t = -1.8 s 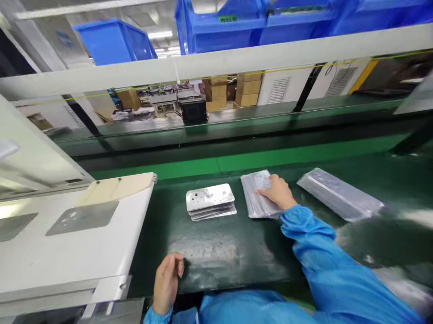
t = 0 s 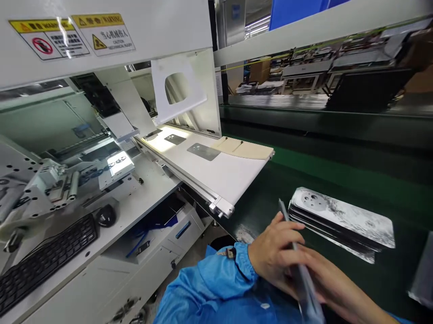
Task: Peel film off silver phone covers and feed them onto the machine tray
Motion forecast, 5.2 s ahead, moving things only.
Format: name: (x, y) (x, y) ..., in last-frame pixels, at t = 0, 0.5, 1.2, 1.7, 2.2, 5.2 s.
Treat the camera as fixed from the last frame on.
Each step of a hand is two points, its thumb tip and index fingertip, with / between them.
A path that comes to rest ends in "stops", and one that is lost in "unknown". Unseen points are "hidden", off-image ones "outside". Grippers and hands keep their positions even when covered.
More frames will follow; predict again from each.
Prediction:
bunch of film-wrapped phone covers: (299, 265) (275, 226) (278, 228) (287, 229) (293, 222) (263, 223)
left hand: (313, 308)/(305, 260) (277, 244)/(293, 228) (281, 254)/(294, 227) (284, 252)/(295, 226) (287, 247)/(292, 229) (260, 213)/(270, 222)

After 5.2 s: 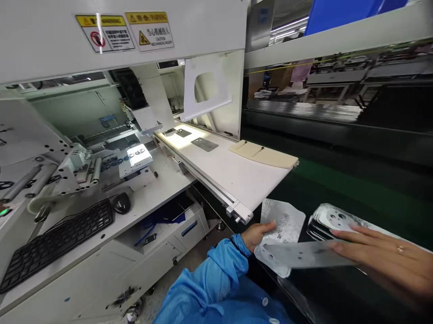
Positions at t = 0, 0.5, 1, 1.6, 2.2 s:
bunch of film-wrapped phone covers: (280, 236) (275, 242) (275, 241) (276, 242) (305, 263)
left hand: (278, 224)/(288, 236) (277, 228)/(281, 230) (278, 227)/(281, 232) (279, 238)/(282, 238) (287, 261)/(286, 256)

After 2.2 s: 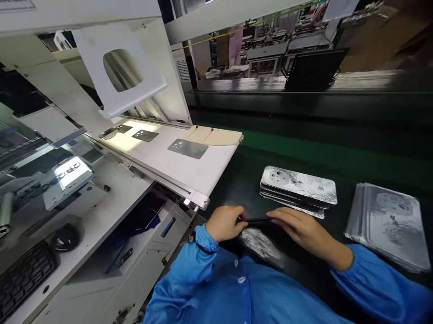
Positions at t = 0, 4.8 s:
bunch of film-wrapped phone covers: (257, 221) (255, 198)
left hand: (245, 224)/(245, 220) (251, 223)/(257, 208)

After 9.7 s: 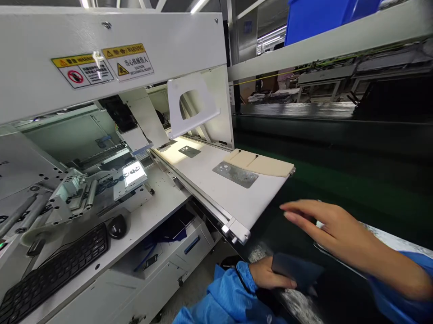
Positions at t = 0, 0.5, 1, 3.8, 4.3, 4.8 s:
bunch of film-wrapped phone covers: (298, 271) (317, 292) (371, 244) hidden hidden hidden
bunch of film-wrapped phone covers: hidden outside outside (312, 282) (307, 267) (308, 266)
left hand: (297, 286)/(312, 288) (320, 315)/(330, 319) (347, 265)/(318, 229) (320, 313)/(318, 273) (308, 297)/(301, 271) (301, 289)/(309, 276)
right hand: (285, 212)/(276, 208) (350, 290)/(317, 280) (393, 274)/(401, 254) (326, 287)/(311, 265) unknown

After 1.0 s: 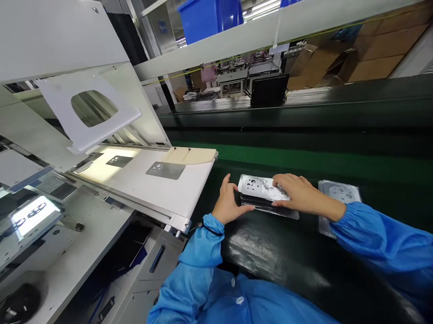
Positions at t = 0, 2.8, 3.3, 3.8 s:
bunch of film-wrapped phone covers: (342, 198) (223, 235) (231, 224) (228, 223)
left hand: (254, 209)/(236, 192) (241, 251)/(241, 223) (239, 244)/(238, 227) (234, 241)/(239, 228)
right hand: (274, 202)/(276, 188) (241, 231)/(231, 221) unknown

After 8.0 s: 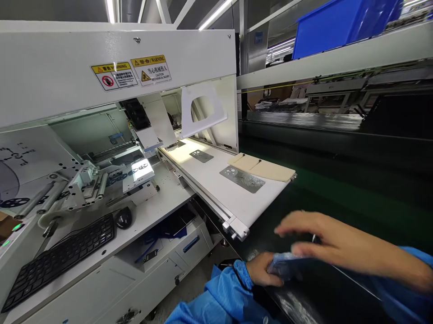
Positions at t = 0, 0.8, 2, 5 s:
bunch of film-wrapped phone covers: (290, 266) (299, 261) (304, 250) (297, 252)
left hand: (289, 291)/(294, 276) (300, 295)/(304, 264) (302, 282)/(306, 265) (305, 270)/(304, 251)
right hand: (279, 231)/(271, 229) (320, 257)/(308, 259) (306, 247)/(310, 249) (379, 296)/(373, 284)

